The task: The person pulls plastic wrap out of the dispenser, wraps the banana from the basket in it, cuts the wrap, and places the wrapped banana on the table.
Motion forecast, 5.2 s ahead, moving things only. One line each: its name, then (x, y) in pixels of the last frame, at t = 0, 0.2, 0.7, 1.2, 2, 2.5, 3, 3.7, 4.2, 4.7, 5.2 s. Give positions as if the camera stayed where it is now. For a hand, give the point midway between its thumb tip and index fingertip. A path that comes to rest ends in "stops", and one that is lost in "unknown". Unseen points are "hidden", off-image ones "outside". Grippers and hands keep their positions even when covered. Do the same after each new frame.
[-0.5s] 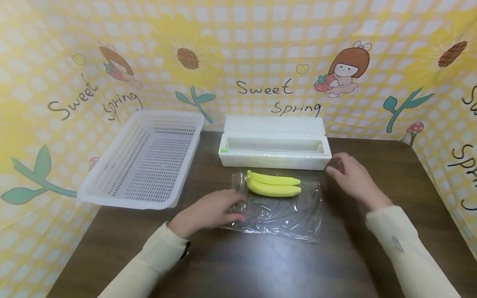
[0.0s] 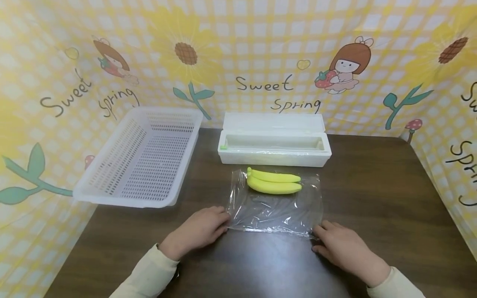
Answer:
clear plastic wrap sheet: (275, 205) (275, 205) (275, 208) (275, 205) (278, 190) (278, 182) (276, 180) (276, 181) (276, 182) (273, 177) (273, 177)
left hand: (219, 226) (218, 230) (214, 240) (214, 228) (220, 201) (226, 169) (229, 173) (230, 181) (226, 165) (237, 169) (231, 173)
right hand: (306, 241) (309, 239) (313, 249) (316, 234) (321, 204) (317, 179) (309, 182) (307, 190) (309, 181) (271, 183) (271, 186)

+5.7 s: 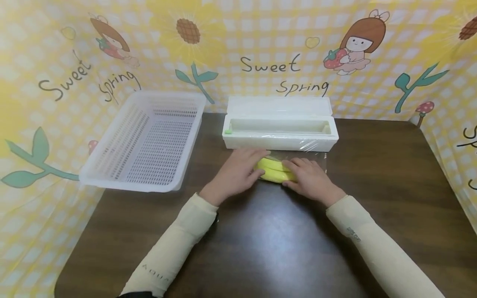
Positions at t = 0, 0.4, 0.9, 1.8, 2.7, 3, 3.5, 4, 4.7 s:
yellow banana bunch: (276, 171) (276, 171) (276, 171) (278, 165) (278, 162) (278, 161) (277, 162) (278, 162) (296, 156)
clear plastic wrap sheet: (279, 163) (281, 163) (281, 164) (279, 161) (281, 158) (281, 159) (275, 160) (273, 159) (247, 159)
left hand: (256, 161) (253, 161) (251, 162) (248, 157) (250, 152) (245, 156) (229, 147) (222, 133) (224, 131)
right hand: (274, 172) (274, 173) (280, 170) (289, 163) (293, 156) (296, 156) (296, 156) (292, 154) (265, 137)

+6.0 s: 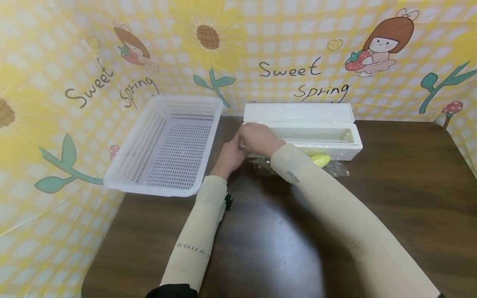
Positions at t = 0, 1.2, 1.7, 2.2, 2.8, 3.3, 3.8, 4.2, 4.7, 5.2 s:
right hand: (237, 145) (237, 145) (239, 143) (248, 141) (255, 143) (257, 142) (267, 143) (270, 144) (270, 144) (275, 144)

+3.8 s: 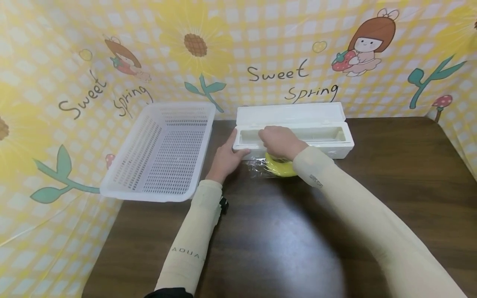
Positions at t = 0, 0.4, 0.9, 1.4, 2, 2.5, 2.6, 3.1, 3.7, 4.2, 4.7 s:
right hand: (259, 145) (262, 146) (262, 146) (267, 146) (273, 146) (276, 144) (278, 144) (283, 144) (287, 143) (291, 144) (300, 144)

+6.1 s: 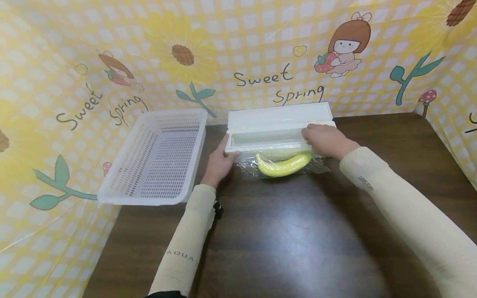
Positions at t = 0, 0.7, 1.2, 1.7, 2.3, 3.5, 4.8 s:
left hand: (225, 141) (225, 141) (225, 141) (224, 141) (225, 142) (229, 157) (227, 161)
right hand: (303, 143) (307, 143) (318, 142) (324, 141) (332, 148) (314, 157) (315, 145)

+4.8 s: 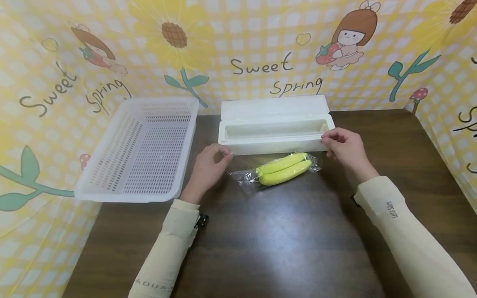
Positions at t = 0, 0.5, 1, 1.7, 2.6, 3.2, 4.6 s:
clear plastic wrap sheet: (279, 166) (281, 169) (283, 170) (280, 171) (285, 167) (288, 165) (289, 162)
left hand: (222, 155) (224, 172) (231, 186) (238, 171) (261, 175) (265, 185) (256, 146)
right hand: (313, 140) (320, 156) (313, 163) (299, 156) (269, 177) stops

